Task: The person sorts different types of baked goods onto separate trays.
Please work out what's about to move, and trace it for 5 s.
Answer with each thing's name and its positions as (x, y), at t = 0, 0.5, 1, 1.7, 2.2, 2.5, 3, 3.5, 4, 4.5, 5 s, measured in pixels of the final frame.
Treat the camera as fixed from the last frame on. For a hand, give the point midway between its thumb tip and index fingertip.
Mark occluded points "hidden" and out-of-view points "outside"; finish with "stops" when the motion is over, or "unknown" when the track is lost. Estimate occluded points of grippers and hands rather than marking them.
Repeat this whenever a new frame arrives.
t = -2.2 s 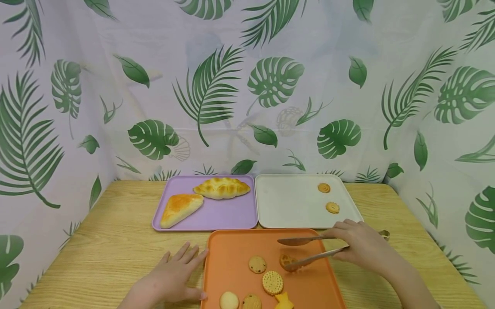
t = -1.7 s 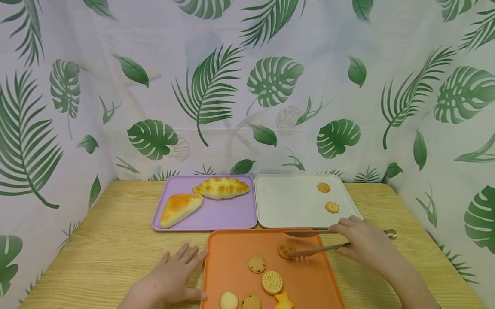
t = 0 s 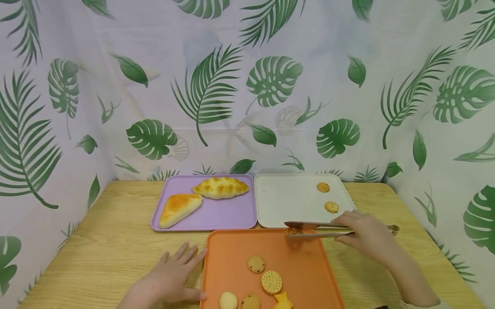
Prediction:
metal tongs: (336, 230) (343, 212) (346, 195) (339, 185) (336, 186) (338, 185) (343, 192) (346, 216) (334, 251) (318, 269) (322, 264)
brown heart-shaped cookie: (293, 232) (303, 211) (307, 192) (305, 183) (303, 185) stops
round dotted sandwich biscuit: (271, 282) (271, 282) (271, 282) (271, 282) (271, 282) (271, 282) (271, 282) (271, 282) (271, 282) (271, 282) (274, 271)
right hand: (333, 226) (341, 209) (342, 194) (334, 183) (331, 185) (333, 184) (338, 190) (341, 213) (327, 245) (311, 262) (315, 258)

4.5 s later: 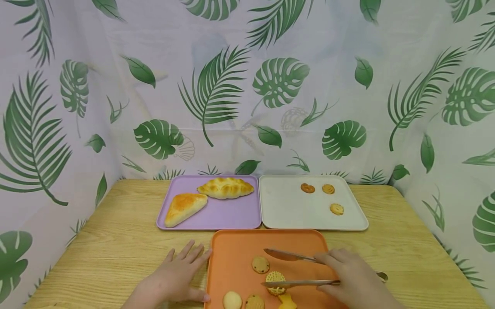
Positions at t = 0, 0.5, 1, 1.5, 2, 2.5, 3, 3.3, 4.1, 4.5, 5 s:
metal tongs: (323, 271) (327, 266) (326, 267) (325, 263) (331, 252) (340, 236) (345, 223) (348, 217) (350, 211) stops
round dotted sandwich biscuit: (275, 282) (278, 272) (280, 268) (281, 265) (288, 252) (297, 233) (305, 218) (310, 210) (315, 205) stops
right hand: (316, 264) (320, 259) (320, 260) (319, 257) (325, 246) (332, 232) (339, 219) (342, 213) (344, 208) stops

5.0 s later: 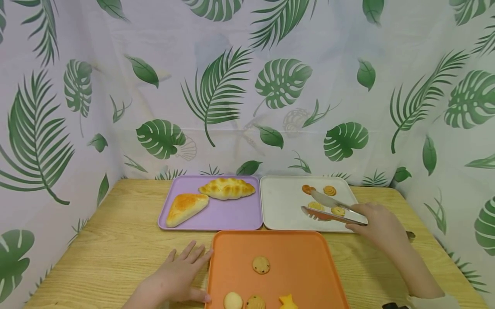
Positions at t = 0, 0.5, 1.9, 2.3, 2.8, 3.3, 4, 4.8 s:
metal tongs: (353, 215) (342, 232) (304, 257) (304, 256) (309, 247) (317, 231) (324, 205) (321, 189)
chocolate chip cookie: (261, 264) (261, 264) (261, 264) (261, 262) (265, 252) (271, 230) (283, 203) (290, 190)
right hand: (347, 212) (333, 225) (301, 251) (301, 251) (306, 243) (312, 228) (321, 204) (320, 188)

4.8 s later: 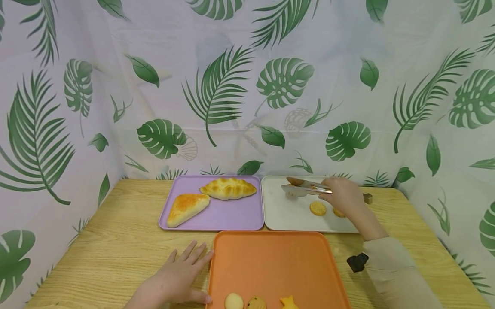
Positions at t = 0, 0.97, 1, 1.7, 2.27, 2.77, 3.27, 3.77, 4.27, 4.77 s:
metal tongs: (323, 189) (322, 186) (322, 187) (340, 204) (351, 238) (348, 270) (329, 277) (329, 266) (332, 262) (327, 258)
yellow fish-shaped cookie: (289, 304) (289, 304) (289, 304) (289, 304) (289, 304) (289, 304) (289, 304) (285, 287) (288, 277) (289, 277)
right hand: (322, 189) (322, 186) (322, 186) (334, 203) (345, 233) (342, 262) (328, 267) (327, 259) (331, 254) (324, 250)

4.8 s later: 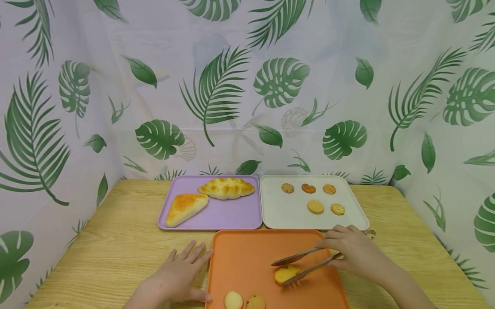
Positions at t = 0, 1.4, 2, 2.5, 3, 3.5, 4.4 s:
metal tongs: (325, 255) (328, 215) (328, 201) (329, 201) (330, 202) (331, 203) (319, 240)
yellow fish-shaped cookie: (287, 275) (288, 223) (292, 205) (295, 204) stops
right hand: (322, 248) (326, 212) (326, 198) (328, 197) (328, 199) (329, 201) (315, 234)

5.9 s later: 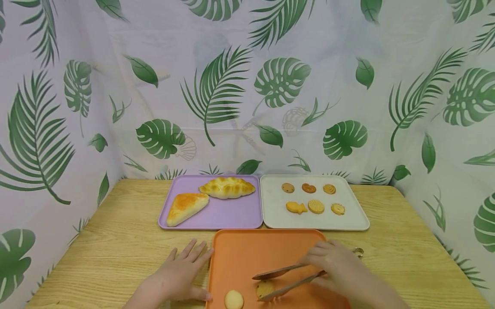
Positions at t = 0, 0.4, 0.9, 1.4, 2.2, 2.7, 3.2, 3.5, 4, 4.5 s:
metal tongs: (308, 271) (310, 270) (310, 266) (313, 244) (311, 201) (309, 186) (307, 182) stops
chocolate chip cookie: (265, 289) (268, 286) (268, 281) (271, 256) (272, 209) (273, 191) (275, 186) (273, 186) stops
right hand: (306, 265) (309, 263) (309, 259) (312, 239) (310, 201) (309, 186) (307, 183) (304, 181) stops

